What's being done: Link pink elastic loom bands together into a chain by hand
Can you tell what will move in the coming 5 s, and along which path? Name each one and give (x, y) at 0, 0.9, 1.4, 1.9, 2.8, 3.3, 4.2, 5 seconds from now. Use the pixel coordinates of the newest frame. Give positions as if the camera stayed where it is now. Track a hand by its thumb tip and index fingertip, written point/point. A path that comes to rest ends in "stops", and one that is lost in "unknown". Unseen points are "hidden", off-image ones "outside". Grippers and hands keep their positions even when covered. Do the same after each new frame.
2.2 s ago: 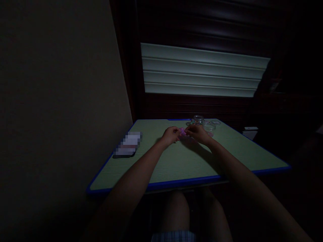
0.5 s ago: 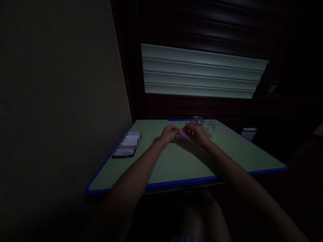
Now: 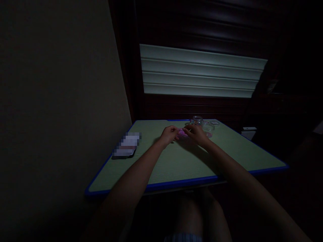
right hand: (184, 129)/(183, 132) (189, 129)/(187, 131) (211, 123)/(211, 125) (212, 122)/(213, 124) (190, 137)/(187, 135) (190, 137)/(188, 138) (188, 131)/(185, 131) (185, 130)/(184, 132)

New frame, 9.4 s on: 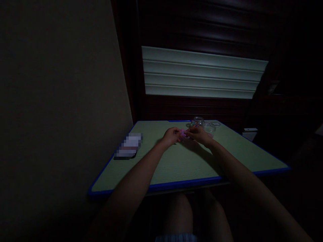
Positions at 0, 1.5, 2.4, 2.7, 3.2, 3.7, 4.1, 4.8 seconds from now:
right hand: (185, 132)/(186, 136) (185, 131)/(186, 135) (185, 131)/(185, 134) (188, 130)/(188, 132) (209, 123)/(208, 124) (212, 125)/(212, 127) (207, 124)/(205, 125) (190, 139)/(187, 138)

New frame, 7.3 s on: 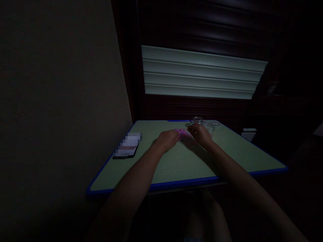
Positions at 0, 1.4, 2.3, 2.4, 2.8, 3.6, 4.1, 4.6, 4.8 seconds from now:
left hand: (179, 136)/(178, 137) (180, 129)/(180, 133) stops

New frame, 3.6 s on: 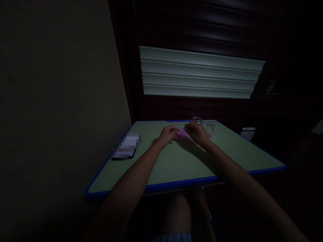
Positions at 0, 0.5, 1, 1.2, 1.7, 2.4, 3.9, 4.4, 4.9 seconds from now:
left hand: (179, 129)/(179, 133) (178, 128)/(180, 132) (178, 130)/(179, 133) (178, 129)/(179, 132) (179, 130)/(180, 133) (179, 135)/(179, 135) (178, 136)/(177, 137) stops
right hand: (186, 129)/(184, 130) (185, 130)/(183, 130) (185, 132)/(183, 132) (185, 131)/(182, 130) (184, 132)/(182, 133) (186, 133)/(184, 134) (189, 133)/(185, 133) (183, 140)/(181, 140) (183, 140)/(182, 140)

